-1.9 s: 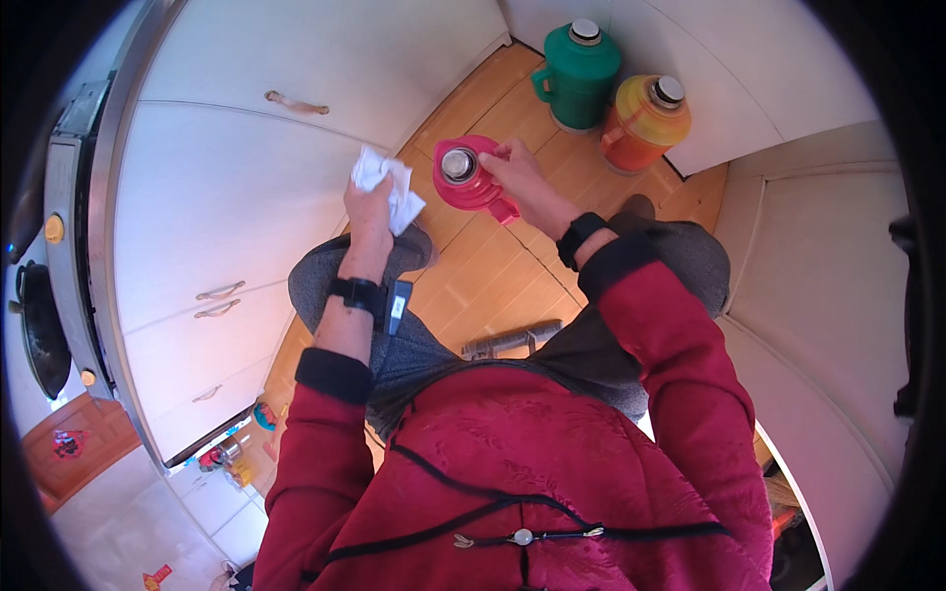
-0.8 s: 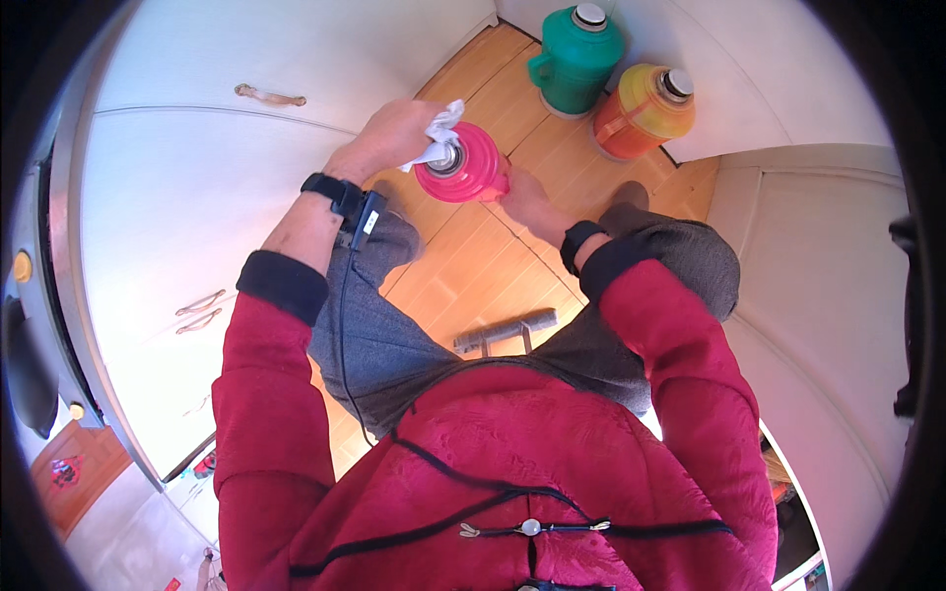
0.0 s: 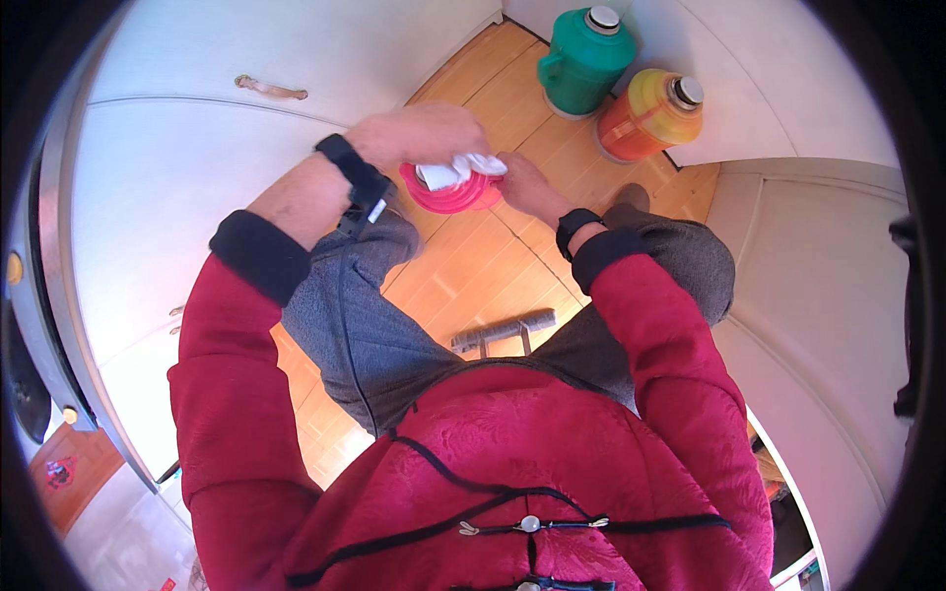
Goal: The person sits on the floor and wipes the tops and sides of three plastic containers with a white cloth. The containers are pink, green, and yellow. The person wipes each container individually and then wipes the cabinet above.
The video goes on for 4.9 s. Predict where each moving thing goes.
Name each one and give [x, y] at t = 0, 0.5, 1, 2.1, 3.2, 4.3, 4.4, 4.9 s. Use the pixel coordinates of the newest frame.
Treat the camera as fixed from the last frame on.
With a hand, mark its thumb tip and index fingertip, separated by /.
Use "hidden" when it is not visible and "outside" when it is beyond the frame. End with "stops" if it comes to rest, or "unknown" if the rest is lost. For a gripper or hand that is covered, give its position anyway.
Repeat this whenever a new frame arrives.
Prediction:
pink thermos flask: [455, 189] [457, 173] [451, 170] [447, 171] [461, 171] [471, 172] [473, 174] [489, 73]
white cloth: [458, 170] [417, 152] [411, 222] [411, 196] [420, 191] [339, 136] [335, 135] [350, 138]
left hand: [460, 159]/[472, 158] [422, 147]/[423, 141] [407, 226]/[401, 195] [396, 201]/[401, 190] [414, 211]/[411, 171] [326, 152]/[322, 118] [322, 152]/[317, 118] [334, 157]/[331, 115]
right hand: [495, 177]/[490, 170] [495, 180]/[500, 172] [491, 174]/[492, 166] [492, 172]/[491, 166] [489, 172]/[498, 167] [515, 197]/[516, 194] [512, 201]/[513, 199] [501, 111]/[504, 110]

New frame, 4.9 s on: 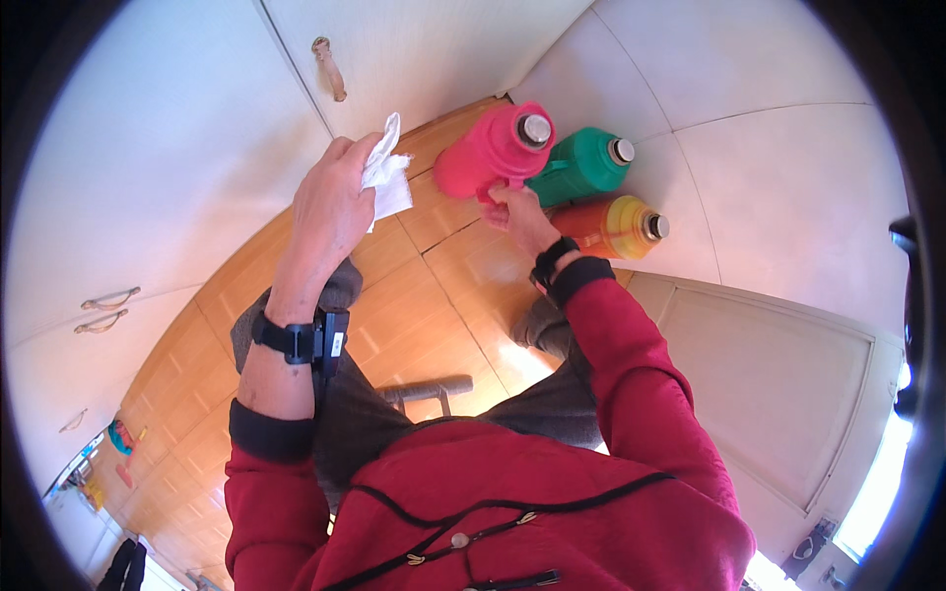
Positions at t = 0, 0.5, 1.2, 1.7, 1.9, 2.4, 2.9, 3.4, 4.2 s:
pink thermos flask: [494, 151] [532, 101] stops
green thermos flask: [584, 164] [584, 164] [584, 164] [585, 164] [577, 167] [537, 219] [500, 245] [510, 251] [500, 248]
white cloth: [386, 173] [415, 174] [410, 177] [392, 147] [386, 141] [377, 136] [385, 165] [463, 225] [493, 208]
left hand: [359, 186]/[376, 138] [387, 189]/[415, 141] [380, 190]/[408, 139] [380, 146]/[385, 121] [323, 134]/[362, 95] [317, 127]/[357, 96] [371, 153]/[381, 136] [468, 225]/[459, 200] [488, 218]/[507, 206]
right hand: [491, 190]/[491, 189] [509, 113]/[512, 117] [517, 157]/[521, 159] [557, 151]/[547, 160] [553, 167]/[547, 176] [517, 242]/[518, 243] [481, 282]/[482, 280] [487, 282]/[481, 279] [475, 284]/[474, 284]

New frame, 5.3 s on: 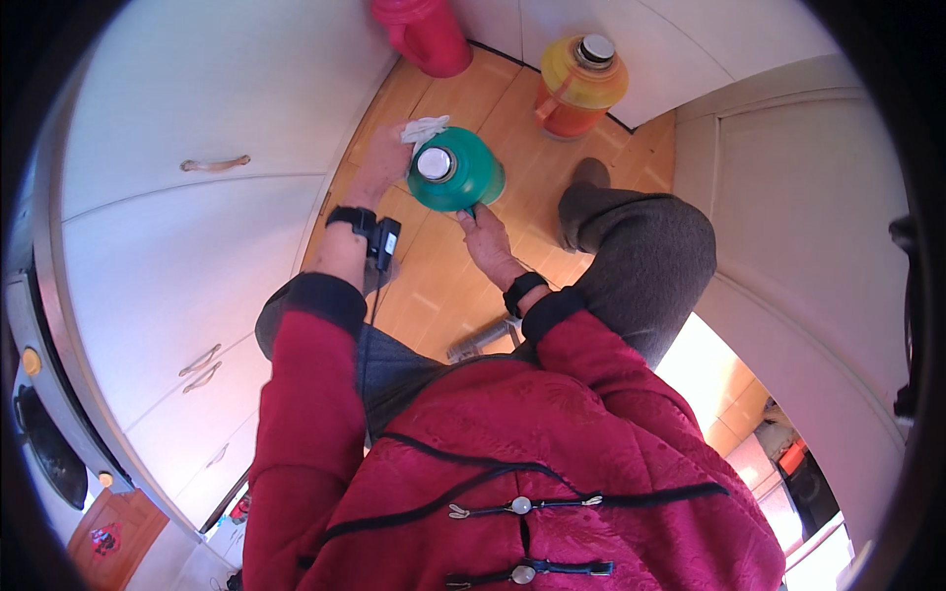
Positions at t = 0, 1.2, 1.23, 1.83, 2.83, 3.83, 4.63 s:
green thermos flask: [455, 171] [455, 175] [453, 175] [439, 160] [441, 166] [448, 156] [448, 165]
white cloth: [424, 130] [476, 140] [471, 133] [402, 197] [519, 153] [454, 190] [439, 114]
left hand: [424, 133]/[434, 126] [464, 145]/[480, 149] [456, 138]/[475, 141] [405, 198]/[401, 177] [416, 177]/[389, 146] [443, 182]/[410, 134] [446, 180]/[412, 134]
right hand: [460, 212]/[465, 213] [457, 210]/[467, 212] [457, 209]/[467, 211] [452, 192]/[464, 194] [519, 131]/[536, 125] [456, 199]/[454, 180] [447, 117]/[451, 107]

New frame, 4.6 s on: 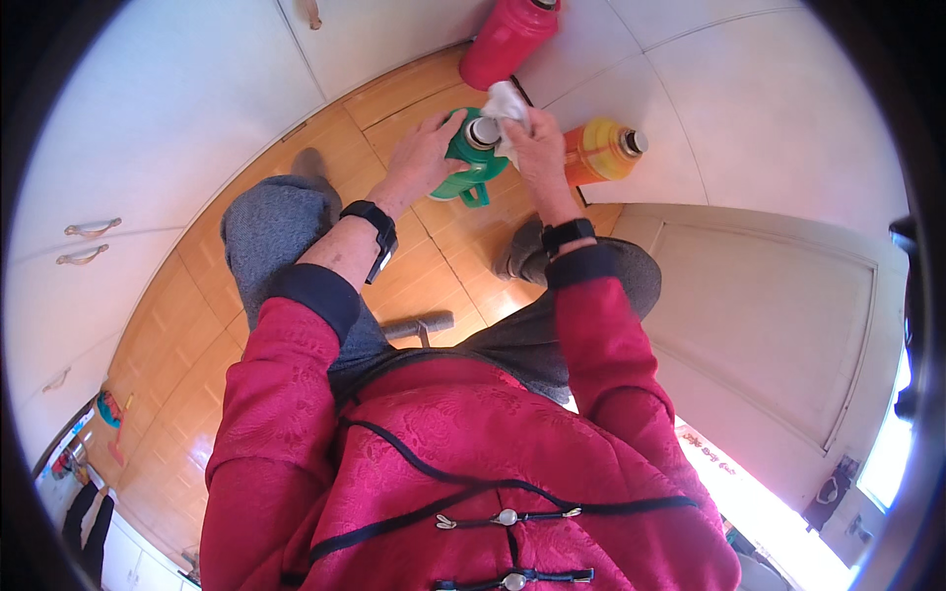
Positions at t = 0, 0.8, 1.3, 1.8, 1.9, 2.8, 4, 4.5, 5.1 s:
white cloth: [506, 112] [489, 118] [492, 205] [419, 172] [420, 146] [432, 149] [430, 169] [431, 157] [437, 162]
left hand: [462, 166]/[464, 113] [463, 168]/[463, 113] [460, 160]/[453, 112] [428, 169]/[418, 140] [421, 140]/[410, 110] [446, 147]/[430, 118] [444, 163]/[429, 133] [447, 147]/[427, 123] [449, 149]/[431, 124]
right hand: [514, 119]/[516, 114] [496, 111]/[501, 108] [511, 179]/[504, 177] [501, 146]/[498, 140] [507, 119]/[505, 113] [465, 128]/[469, 116] [472, 125]/[481, 117] [460, 190]/[459, 185] [452, 198]/[458, 197]

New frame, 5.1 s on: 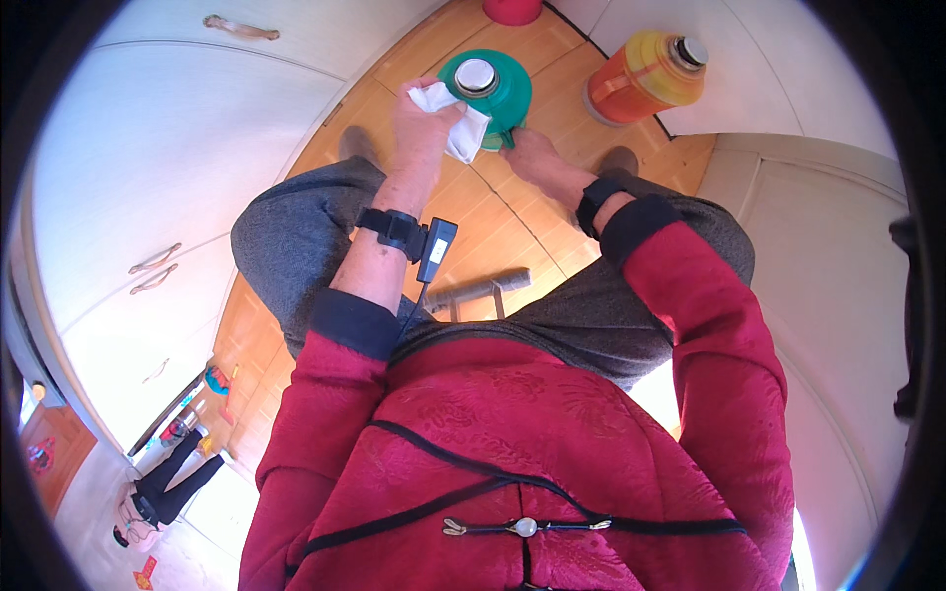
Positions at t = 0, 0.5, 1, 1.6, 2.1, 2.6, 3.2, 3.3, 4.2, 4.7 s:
green thermos flask: [491, 96] [489, 94] [485, 94] [479, 97] [476, 96] [478, 85] [487, 90] [490, 91] [554, 38] outside
white cloth: [454, 120] [449, 117] [447, 114] [486, 46] [503, 43] [488, 142] [412, 133] [375, 81] [382, 51] [385, 50]
left hand: [462, 103]/[436, 81] [462, 101]/[434, 82] [455, 96]/[431, 75] [488, 54]/[497, 50] [499, 53]/[508, 49] [478, 141]/[485, 118] [403, 132]/[410, 131] [364, 84]/[375, 77] [363, 61]/[369, 43] [363, 58]/[374, 40]
right hand: [498, 150]/[507, 147] [494, 151]/[507, 149] [490, 152]/[503, 151] [484, 154]/[494, 154] [485, 148]/[496, 145] [489, 145]/[496, 142] [495, 140]/[503, 130] [492, 139]/[506, 134] [547, 63]/[558, 72] [557, 13]/[564, 20]

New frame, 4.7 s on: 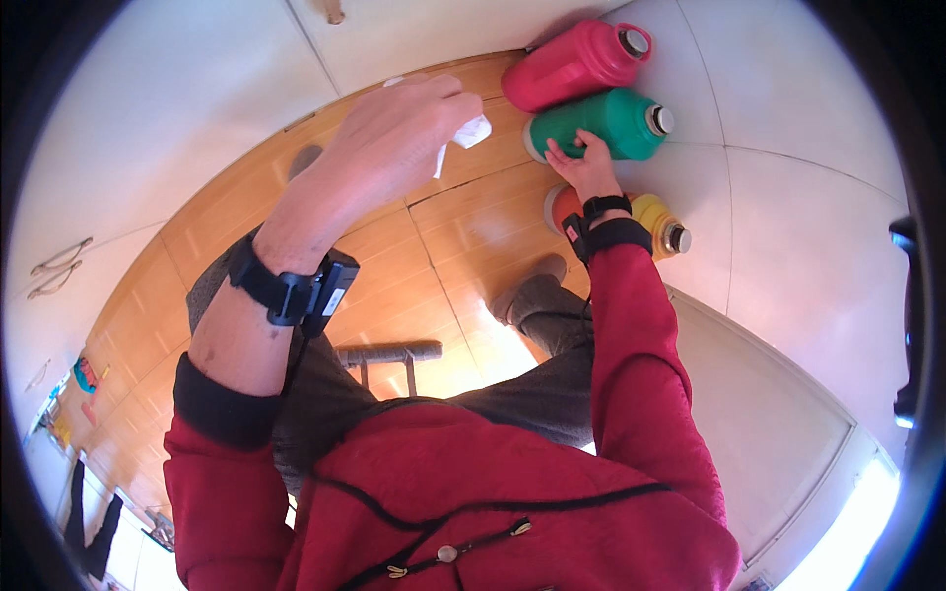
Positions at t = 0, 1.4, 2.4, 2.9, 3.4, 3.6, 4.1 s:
yellow-orange thermos flask: [647, 225] [614, 224] [477, 201] [506, 236] stops
white cloth: [467, 134] [437, 132] [388, 143] [438, 245] [460, 302] [445, 315] [420, 328]
left hand: [437, 126]/[462, 114] [430, 127]/[437, 119] [387, 132]/[398, 111] [408, 261]/[421, 200] [399, 310]/[427, 278] [430, 329]/[437, 297] [405, 338]/[409, 309]
right hand: [576, 127]/[576, 135] [600, 207]/[593, 214] [448, 241]/[453, 234] [483, 267]/[487, 246] [492, 302]/[492, 284] [495, 298]/[482, 291] [444, 329]/[453, 310]

